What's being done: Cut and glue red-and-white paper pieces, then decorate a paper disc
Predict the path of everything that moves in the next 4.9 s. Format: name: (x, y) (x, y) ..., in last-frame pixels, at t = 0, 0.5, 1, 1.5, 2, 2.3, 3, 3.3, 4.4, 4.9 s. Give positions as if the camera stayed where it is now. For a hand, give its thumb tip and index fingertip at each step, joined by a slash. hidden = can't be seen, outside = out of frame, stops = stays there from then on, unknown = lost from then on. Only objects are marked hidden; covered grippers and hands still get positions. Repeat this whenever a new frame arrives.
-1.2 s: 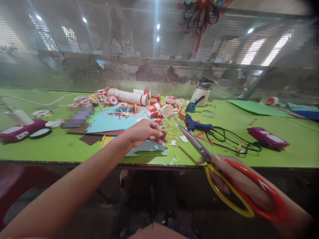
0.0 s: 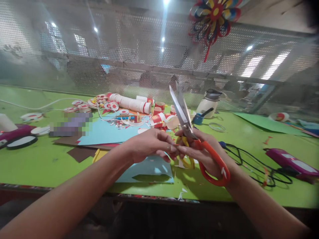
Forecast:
red and yellow scissors: (189, 133) (200, 128) (200, 130) (200, 130) (199, 129) (199, 129) (197, 131) (197, 131) (193, 133) (200, 151)
small red paper cutout: (176, 147) (180, 139) (179, 138) (178, 139) (178, 138) (179, 139) (178, 140) (178, 140) (170, 129) (163, 120)
left hand: (178, 151)/(178, 153) (185, 142)/(182, 144) (183, 140)/(179, 145) (182, 141)/(179, 145) (183, 140)/(178, 144) (179, 150)/(178, 143) (183, 140)/(179, 144) (184, 140)/(178, 145) (173, 130)/(168, 135) (164, 120)/(159, 126)
right hand: (179, 150)/(176, 135) (186, 140)/(186, 130) (184, 142)/(187, 129) (184, 142)/(186, 130) (183, 141)/(186, 131) (184, 140)/(186, 130) (182, 141)/(185, 131) (182, 141)/(183, 131) (189, 139)/(180, 140) (203, 160)/(187, 154)

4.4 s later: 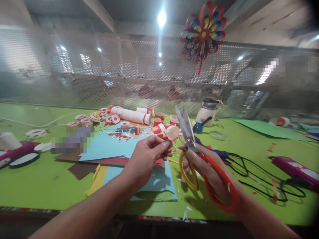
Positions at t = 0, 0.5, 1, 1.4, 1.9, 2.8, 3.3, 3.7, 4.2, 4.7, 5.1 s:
red and yellow scissors: (192, 146) (201, 165) (213, 177) (216, 181) (220, 186) (221, 188) (221, 189) (221, 190) (219, 189) (219, 187) (218, 178)
small red paper cutout: (169, 143) (162, 135) (165, 143) (166, 144) (168, 147) (168, 148) (169, 148) (169, 148) (169, 148) (171, 148) (171, 147)
left hand: (173, 143)/(168, 149) (163, 135)/(159, 141) (169, 143)/(163, 147) (168, 145)/(163, 150) (171, 149)/(166, 152) stops
right hand: (188, 152)/(181, 153) (204, 175)/(188, 168) (225, 196)/(209, 172) (222, 197)/(202, 179) (226, 203)/(207, 186) (229, 205)/(208, 186) (225, 204)/(204, 191) (223, 208)/(206, 195) (221, 204)/(204, 196) (222, 201)/(207, 195) (218, 190)/(209, 186)

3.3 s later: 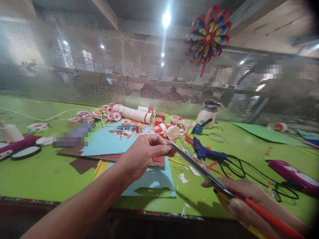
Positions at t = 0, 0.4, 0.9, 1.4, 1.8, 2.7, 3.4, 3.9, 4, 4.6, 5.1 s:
red and yellow scissors: (220, 187) (220, 188) (218, 187) (218, 185) (217, 177) (198, 172) (202, 168) (199, 173) stops
small red paper cutout: (171, 146) (172, 146) (171, 146) (173, 146) (174, 145) (165, 144) (168, 147) (169, 150) (170, 150) (167, 144) (167, 140)
left hand: (174, 147)/(169, 150) (176, 147)/(169, 150) (175, 147)/(169, 150) (174, 148)/(169, 151) (175, 147)/(170, 151) (165, 143)/(161, 144) (168, 148)/(166, 148) (171, 151)/(169, 151) (171, 150)/(169, 150) (168, 151)/(170, 147) (166, 142)/(164, 144)
right hand: (223, 201)/(204, 189) (221, 204)/(205, 193) (220, 201)/(203, 193) (221, 198)/(206, 192) (216, 188)/(207, 184) (206, 184)/(202, 172) (205, 177)/(205, 166) (188, 159)/(186, 160) (177, 150)/(176, 154) (168, 144)/(175, 149) (171, 140)/(174, 144)

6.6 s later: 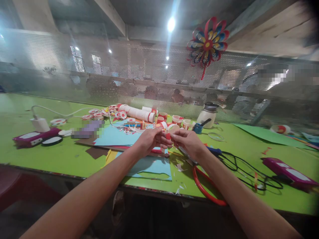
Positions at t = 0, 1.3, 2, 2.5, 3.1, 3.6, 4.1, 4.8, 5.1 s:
white paper disc: hidden hidden (149, 138) (149, 138) (165, 143) (166, 142) (166, 142) (164, 138) (168, 139)
small red paper cutout: (167, 135) (170, 133) (175, 131) (171, 135) (167, 139) (166, 143) (167, 140) stops
left hand: (162, 128)/(167, 137) (168, 133)/(168, 137) (130, 111)/(131, 113) (150, 143)/(151, 133) (164, 151)/(167, 139) (171, 151)/(170, 140) (169, 146)/(172, 139) (164, 139)/(164, 132) (168, 140)/(167, 139)
right hand: (170, 136)/(172, 138) (178, 126)/(175, 134) (175, 129)/(178, 135) (171, 134)/(176, 140) (168, 138)/(170, 142) (168, 142)/(168, 145) (168, 141)/(168, 145) (168, 137)/(171, 142) (168, 138)/(171, 142)

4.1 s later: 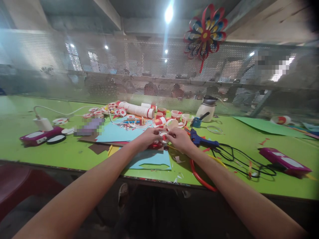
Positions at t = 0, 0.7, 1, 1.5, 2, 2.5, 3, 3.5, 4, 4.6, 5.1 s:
blue hot glue gun: (199, 140) (199, 140) (199, 140) (199, 140) (199, 140) (199, 140) (199, 140) (199, 140) (199, 140) (195, 134) (212, 107)
white paper disc: (163, 136) (162, 132) (165, 133) (165, 132) (163, 133) (165, 133) (165, 133) (167, 132) (165, 129) stops
left hand: (167, 140)/(170, 133) (163, 133)/(162, 127) (166, 134)/(165, 134) (165, 131)/(161, 133) (164, 133)/(161, 135) (159, 130)/(158, 130) (160, 133)/(158, 132) (167, 137)/(170, 130) (168, 133)/(168, 130) (167, 130)/(165, 127) (167, 130)/(165, 130)
right hand: (166, 135)/(166, 139) (166, 131)/(169, 136) (166, 132)/(169, 136) (172, 126)/(171, 130) (165, 142)/(161, 126) (166, 141)/(163, 128) (166, 142)/(164, 130) (167, 140)/(164, 130) (180, 129)/(178, 120) (203, 140)/(199, 135) (217, 115)/(218, 105)

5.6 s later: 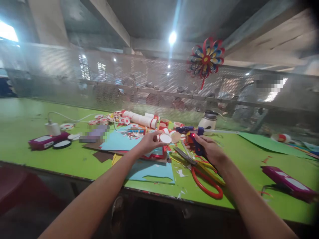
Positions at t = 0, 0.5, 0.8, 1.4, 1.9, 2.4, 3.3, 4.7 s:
blue hot glue gun: (192, 133) (192, 141) stops
right hand: (193, 136)/(189, 140) (192, 145)/(189, 155) (191, 144)/(188, 153) (191, 144)/(191, 155) (191, 143)/(192, 155) stops

